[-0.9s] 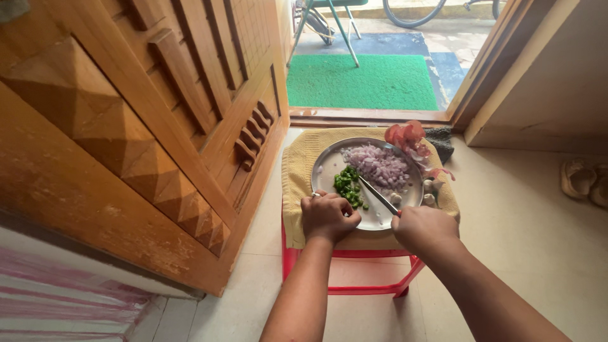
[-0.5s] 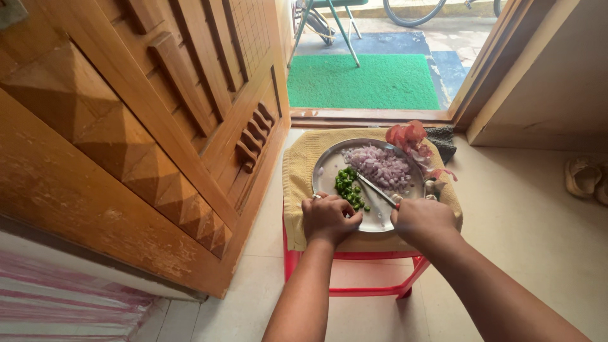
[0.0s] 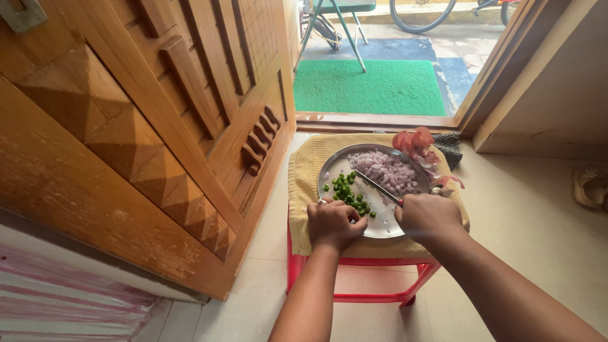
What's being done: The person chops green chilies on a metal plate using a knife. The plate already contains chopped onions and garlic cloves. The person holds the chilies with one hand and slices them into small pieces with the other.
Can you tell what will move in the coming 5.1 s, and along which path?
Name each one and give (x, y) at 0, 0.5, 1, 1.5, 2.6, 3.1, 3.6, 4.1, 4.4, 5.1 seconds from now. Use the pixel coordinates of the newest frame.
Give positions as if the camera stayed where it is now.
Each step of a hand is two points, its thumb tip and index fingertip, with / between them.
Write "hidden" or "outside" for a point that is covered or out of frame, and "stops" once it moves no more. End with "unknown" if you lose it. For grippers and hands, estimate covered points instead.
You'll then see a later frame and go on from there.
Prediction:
knife with green and red handle: (389, 195) (382, 197) (385, 198) (377, 186) (374, 227) (378, 199) (357, 195) (377, 186) (431, 174) (411, 183)
left hand: (365, 219)/(356, 224) (364, 218)/(355, 224) (363, 217)/(356, 222) (365, 216)/(357, 222) (354, 208)/(344, 195) (348, 202)/(339, 193) (347, 210)/(343, 198) (348, 211)/(344, 199) (360, 206)/(346, 198) (359, 204)/(347, 200)
right hand: (397, 208)/(411, 216) (389, 207)/(402, 213) (393, 209)/(406, 214) (383, 195)/(395, 203) (381, 240)/(390, 250) (375, 226)/(390, 220) (374, 214)/(371, 209) (382, 216)/(380, 200) (431, 209)/(436, 192) (419, 208)/(425, 197)

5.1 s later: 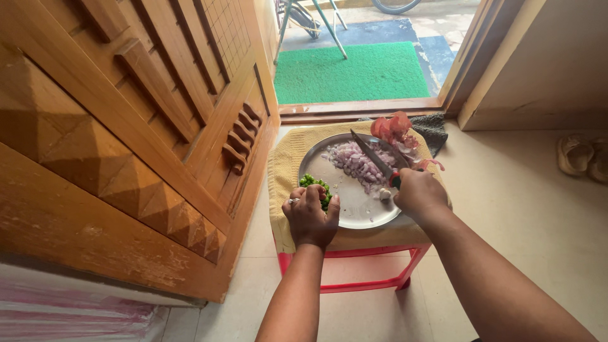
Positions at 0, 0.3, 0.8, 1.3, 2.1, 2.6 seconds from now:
knife with green and red handle: (388, 172) (395, 169) (405, 177) (399, 165) (353, 199) (353, 199)
right hand: (398, 196)/(403, 184) (401, 192)/(405, 180) (408, 193)/(422, 183) (403, 183)/(413, 179) (381, 201)/(387, 190) (377, 203)/(382, 185)

